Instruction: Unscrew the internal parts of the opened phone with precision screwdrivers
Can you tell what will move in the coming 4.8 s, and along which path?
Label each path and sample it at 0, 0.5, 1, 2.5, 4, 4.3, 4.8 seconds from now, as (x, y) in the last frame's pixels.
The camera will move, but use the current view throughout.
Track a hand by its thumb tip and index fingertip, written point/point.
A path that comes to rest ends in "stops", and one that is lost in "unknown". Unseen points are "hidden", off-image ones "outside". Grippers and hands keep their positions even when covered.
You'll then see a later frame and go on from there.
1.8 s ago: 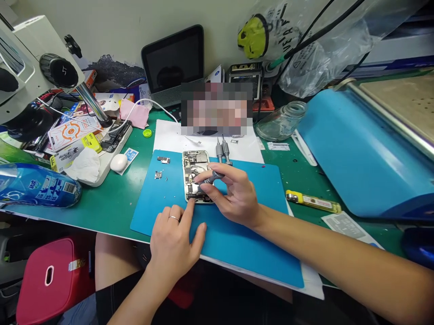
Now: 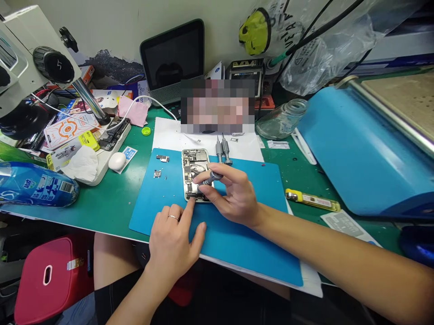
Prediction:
gray precision screwdriver: (206, 180) (207, 181) (206, 181) (206, 180) (205, 182) (200, 184) (199, 185)
right hand: (202, 189)/(209, 169) (201, 190)/(210, 168) (201, 189)/(209, 168) (200, 190)/(207, 169) (199, 191)/(204, 171) (196, 192)/(199, 172) (195, 194)/(197, 174)

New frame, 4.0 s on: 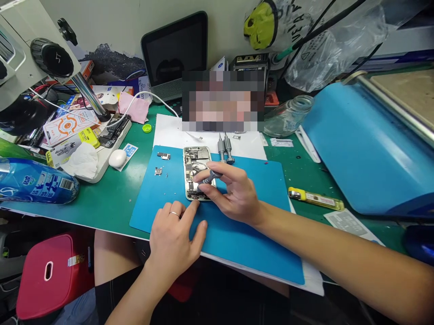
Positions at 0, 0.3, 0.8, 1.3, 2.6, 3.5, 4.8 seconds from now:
gray precision screwdriver: (207, 180) (202, 181) (200, 182) (202, 182) (204, 175) (202, 178) (201, 186)
right hand: (201, 189)/(207, 167) (198, 190)/(202, 169) (196, 191)/(200, 171) (198, 190)/(199, 170) (204, 178)/(202, 155) (202, 185)/(200, 164) (197, 193)/(197, 176)

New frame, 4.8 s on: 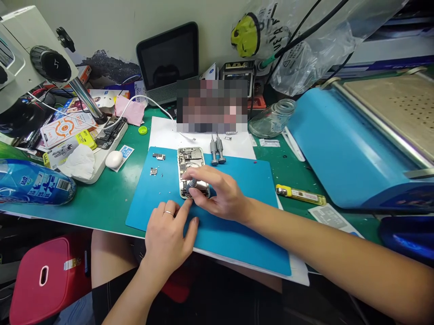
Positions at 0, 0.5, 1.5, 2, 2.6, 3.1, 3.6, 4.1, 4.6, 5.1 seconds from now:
gray precision screwdriver: (192, 184) (191, 183) (192, 183) (192, 183) (192, 183) (192, 183) (198, 176) (201, 180) (202, 182) (199, 184)
left hand: (193, 216)/(191, 200) (194, 216)/(191, 199) (194, 217)/(191, 199) (194, 217)/(191, 199) (194, 217)/(191, 199) (195, 217)/(192, 200) (195, 217)/(192, 199) (185, 204)/(184, 194) (174, 204)/(177, 205) (159, 203)/(161, 201)
right hand: (190, 191)/(188, 174) (188, 189)/(186, 173) (190, 189)/(189, 173) (191, 189)/(189, 173) (192, 189)/(189, 172) (191, 190)/(189, 172) (193, 186)/(195, 164) (196, 189)/(202, 166) (195, 193)/(202, 170) (193, 194)/(197, 174)

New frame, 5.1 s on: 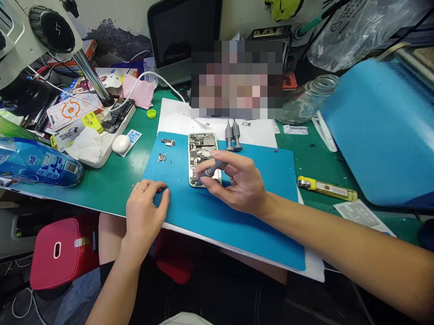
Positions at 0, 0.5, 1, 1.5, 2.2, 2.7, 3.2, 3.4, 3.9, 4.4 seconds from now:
gray precision screwdriver: (212, 169) (215, 166) (200, 197) (203, 189) (225, 141) (220, 146) (220, 140) stops
left hand: (166, 189)/(168, 187) (165, 190)/(167, 184) (214, 217)/(193, 174) (209, 205)/(197, 172) (198, 211)/(204, 199) (199, 210)/(203, 199) (200, 210)/(203, 198) (201, 210)/(204, 198) (203, 211)/(205, 194) (203, 212)/(207, 195)
right hand: (203, 180)/(211, 157) (204, 178)/(218, 150) (196, 202)/(190, 204) (206, 190)/(191, 190) (227, 146)/(212, 140) (226, 153)/(213, 141) (232, 155)/(223, 144) (237, 152)/(224, 147) (248, 139)/(231, 144) (245, 141)/(233, 143)

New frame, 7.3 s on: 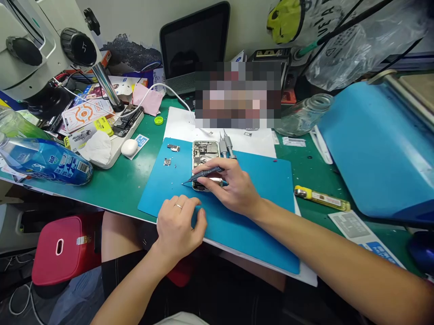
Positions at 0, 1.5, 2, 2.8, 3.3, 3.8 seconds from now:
gray precision screwdriver: (203, 174) (220, 158) stops
left hand: (199, 208)/(200, 208) (194, 183)/(194, 180) (193, 183)/(193, 182) (196, 183)/(194, 183) (197, 185)/(193, 180) (193, 184)/(192, 184)
right hand: (199, 181)/(205, 168) (214, 160)/(220, 144) stops

